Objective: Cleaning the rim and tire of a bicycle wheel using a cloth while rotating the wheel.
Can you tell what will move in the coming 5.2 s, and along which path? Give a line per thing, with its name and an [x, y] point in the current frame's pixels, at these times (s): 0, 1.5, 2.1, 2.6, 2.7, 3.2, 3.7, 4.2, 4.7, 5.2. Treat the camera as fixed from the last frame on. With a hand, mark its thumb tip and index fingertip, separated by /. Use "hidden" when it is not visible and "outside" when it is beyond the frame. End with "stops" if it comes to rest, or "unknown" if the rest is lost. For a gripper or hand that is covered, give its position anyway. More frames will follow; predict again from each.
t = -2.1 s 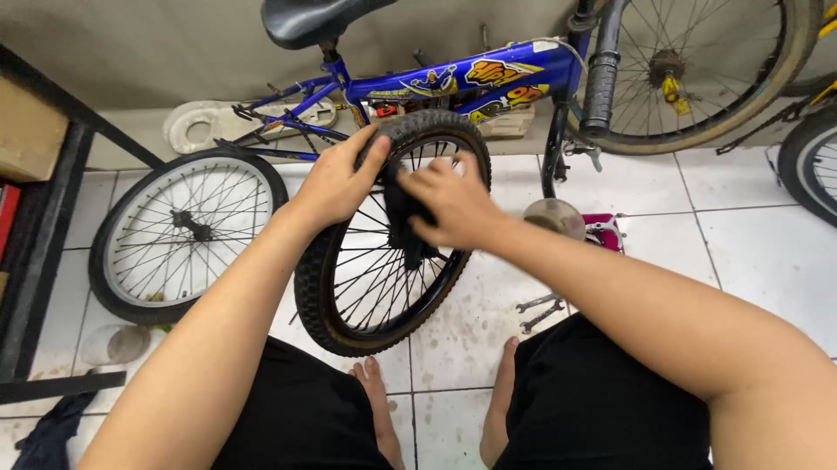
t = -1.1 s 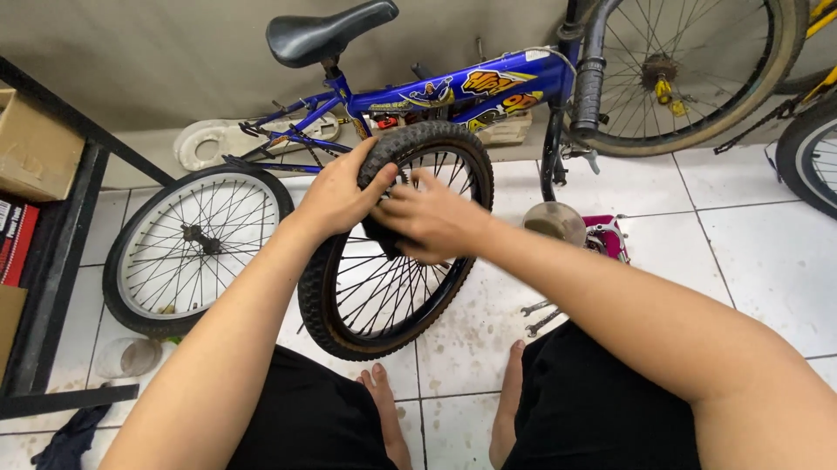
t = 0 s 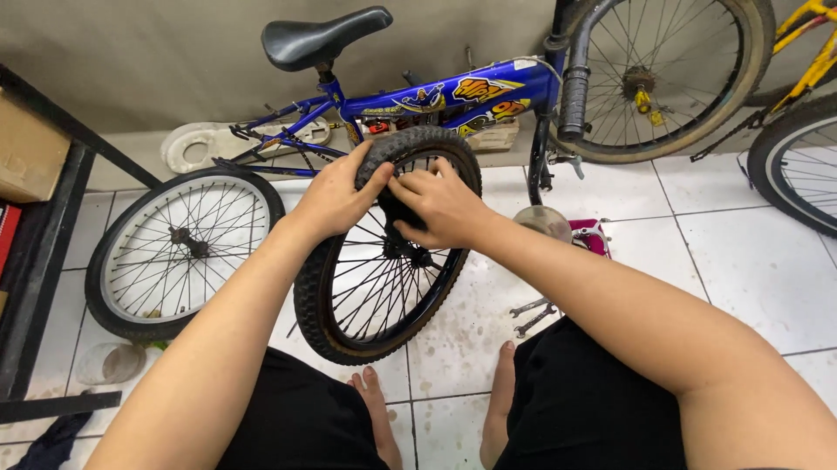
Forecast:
black-rimmed bicycle wheel with knobby tire: [388, 245] [391, 242] [395, 243] [394, 244] [395, 246] [400, 244] [407, 242] stops
black cleaning cloth: [403, 215] [413, 198] [404, 199] [397, 244] [402, 231] [411, 224] [414, 211] [430, 202] [434, 212] [438, 224]
left hand: [389, 162]/[367, 146] [394, 164]/[374, 142] [403, 158]/[377, 146] [403, 159]/[377, 147] [402, 156]/[379, 148] [416, 162]/[387, 145] [428, 170]/[393, 144] [431, 176]/[396, 148] [434, 189]/[399, 150] [438, 190]/[402, 151]
right hand: [398, 222]/[388, 185] [408, 216]/[413, 169] [392, 222]/[405, 169] [382, 236]/[381, 188] [386, 216]/[401, 176] [396, 199]/[420, 159] [415, 203]/[437, 155] [431, 201]/[446, 154] [440, 200]/[450, 159] [436, 201]/[449, 166]

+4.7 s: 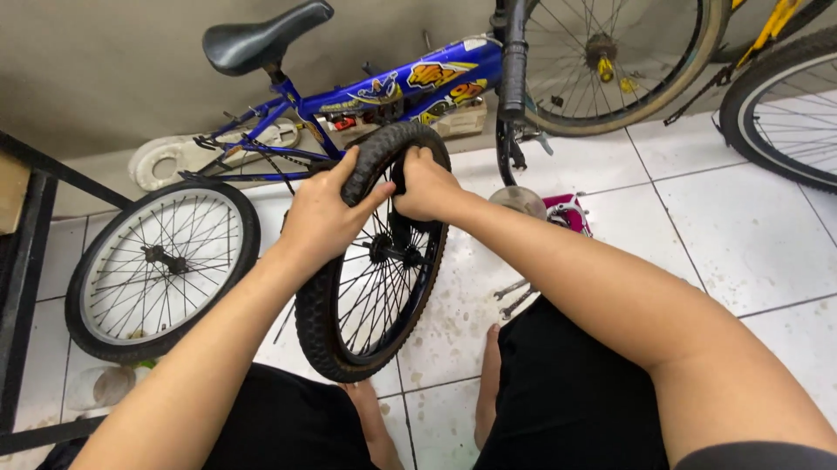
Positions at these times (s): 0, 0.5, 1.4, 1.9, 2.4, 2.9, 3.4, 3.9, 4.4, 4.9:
black-rimmed bicycle wheel with knobby tire: [374, 251] [376, 249] [375, 247] [360, 241] [353, 245] [353, 241] [358, 241] [352, 245] stops
black cleaning cloth: [405, 209] [410, 221] [408, 223] [424, 200] [388, 212] [408, 200] [413, 203] [394, 208] [410, 206] [409, 206]
left hand: [393, 188]/[356, 152] [397, 189]/[360, 152] [392, 194]/[362, 154] [378, 202]/[354, 137] [359, 188]/[331, 181] [352, 189]/[329, 184] [356, 190]/[336, 188] [350, 188]/[331, 185] [356, 187]/[339, 185] [364, 188]/[344, 188]
right hand: [409, 197]/[417, 154] [405, 198]/[416, 161] [382, 203]/[406, 192] [433, 189]/[434, 154] [384, 207]/[394, 159] [404, 194]/[407, 178] [416, 186]/[417, 174] [392, 197]/[389, 183] [409, 191]/[410, 171] [413, 193]/[417, 172]

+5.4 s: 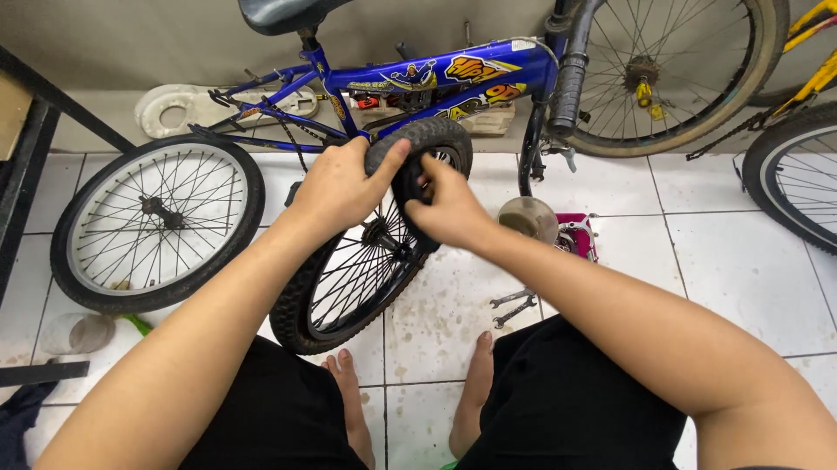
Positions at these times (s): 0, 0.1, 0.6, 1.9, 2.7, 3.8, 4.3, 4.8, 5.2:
black cleaning cloth: [415, 202] [399, 216] [428, 202] [390, 197] [390, 203] [375, 216] [434, 197] [367, 219] [411, 205]
left hand: [405, 144]/[370, 175] [401, 140]/[366, 173] [426, 165]/[380, 178] [408, 154]/[355, 170] [401, 141]/[358, 170] [404, 141]/[351, 165] [432, 166]/[373, 180] [395, 130]/[352, 163] [396, 160]/[351, 173]
right hand: [413, 206]/[414, 181] [402, 221]/[411, 170] [432, 194]/[443, 163] [388, 219]/[391, 169] [387, 232]/[398, 164] [380, 239]/[375, 204] [414, 190]/[433, 161] [370, 249]/[367, 188] [408, 192]/[426, 162]

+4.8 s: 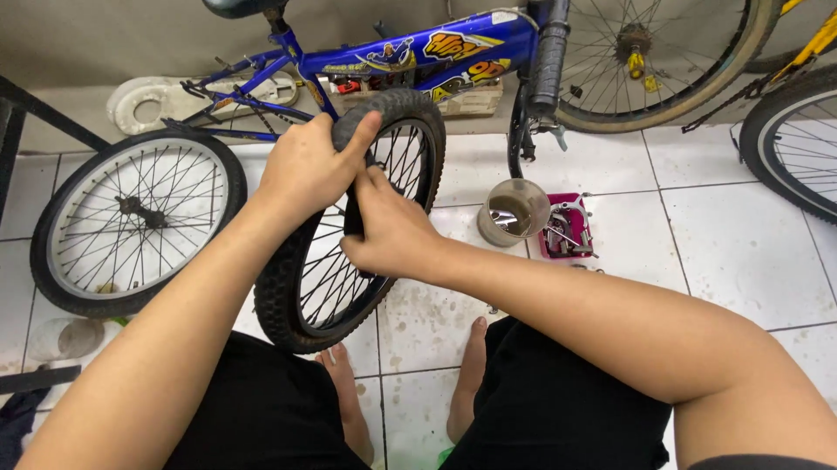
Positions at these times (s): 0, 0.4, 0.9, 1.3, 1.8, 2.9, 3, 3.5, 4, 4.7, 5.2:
black-rimmed bicycle wheel with knobby tire: [351, 223] [351, 223] [353, 227] [356, 228] [333, 220] [354, 222] stops
black cleaning cloth: [354, 213] [402, 195] [405, 168] [414, 189] [428, 180] [399, 158] [400, 157] [409, 152] [436, 142] [369, 182] [362, 198]
left hand: [378, 117]/[336, 154] [381, 150]/[335, 165] [380, 143]/[336, 166] [391, 162]/[344, 172] [324, 170]/[287, 148] [360, 164]/[339, 132] [360, 164]/[337, 132] [361, 164]/[335, 132] [360, 161]/[336, 130] [362, 143]/[357, 116] [361, 133]/[349, 116]
right hand: [358, 244]/[353, 180] [398, 182]/[416, 150] [391, 187]/[406, 161] [402, 179]/[409, 168] [439, 155]/[435, 150] [392, 164]/[400, 151] [393, 165]/[401, 151] [399, 153]/[410, 152] [428, 148]/[439, 147] [360, 191]/[368, 183] [351, 209]/[358, 198]

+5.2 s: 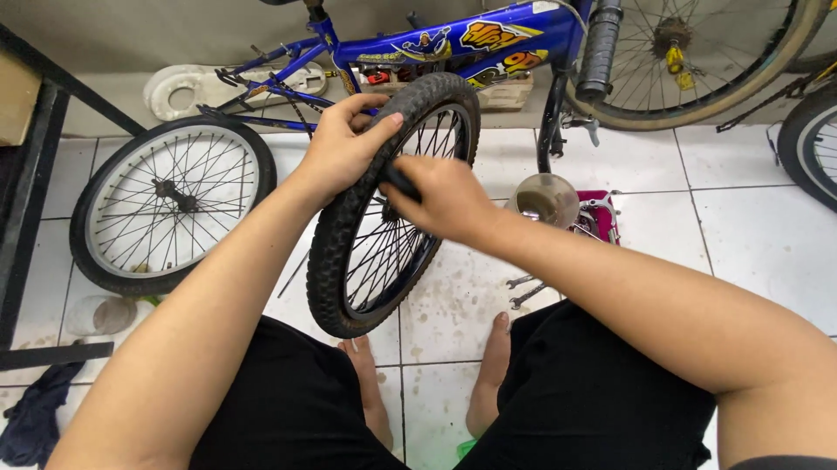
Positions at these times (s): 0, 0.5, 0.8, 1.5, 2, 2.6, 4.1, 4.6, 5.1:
black-rimmed bicycle wheel with knobby tire: [392, 206] [396, 207] [397, 210] [402, 216] [395, 210] [403, 204] [425, 207] [419, 209] [417, 209]
black cleaning cloth: [400, 181] [396, 205] [376, 264] [379, 325] [417, 297] [384, 299] [374, 284] [370, 280] [367, 310]
left hand: [402, 118]/[387, 102] [422, 151]/[392, 104] [420, 148]/[389, 109] [419, 151]/[400, 112] [401, 158]/[397, 113] [398, 168]/[391, 135] [407, 209]/[424, 170] [397, 214]/[429, 153] [405, 206]/[419, 157]
right hand: [389, 192]/[397, 181] [388, 215]/[393, 209] [370, 275]/[378, 265] [373, 333]/[370, 326] [408, 284]/[410, 274] [380, 299]/[383, 266] [375, 294]/[377, 267] [366, 294]/[378, 268] [363, 295]/[363, 284]

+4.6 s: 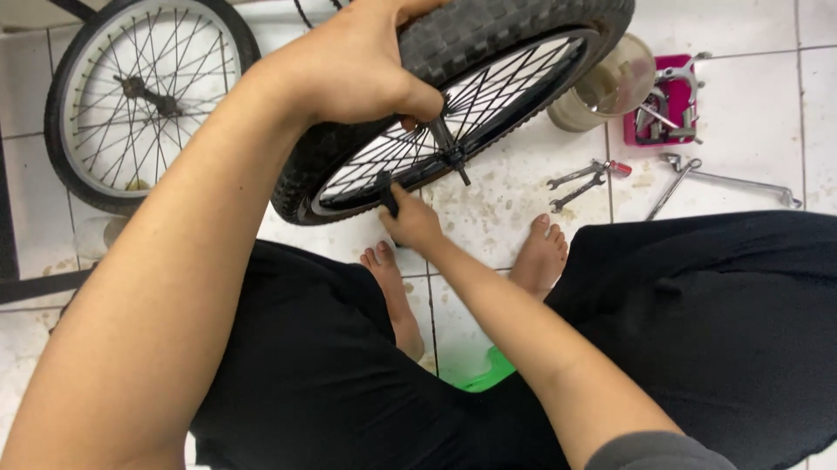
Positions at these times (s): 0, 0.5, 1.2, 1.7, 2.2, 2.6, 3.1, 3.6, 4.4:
black-rimmed bicycle wheel with knobby tire: [445, 104] [443, 105] [435, 100] [432, 95] [430, 91] [434, 83] [429, 77] [434, 79] [436, 84]
black cleaning cloth: [388, 198] [388, 232] [395, 216] [389, 192] [391, 203] [385, 193] [387, 204] stops
left hand: [413, 113]/[458, 12] [424, 100]/[443, 19] [407, 91]/outside [405, 84]/[414, 31] [401, 77]/[409, 14] [418, 67]/[411, 32] [398, 50]/outside [430, 36]/outside [436, 34]/outside
right hand: [385, 214]/[397, 184] [381, 215]/[381, 203] [408, 246]/[397, 201] [397, 214]/[393, 170] [397, 230]/[401, 183] [394, 216]/[389, 171] [390, 231]/[392, 181] [381, 201]/[390, 173] [385, 206]/[389, 167]

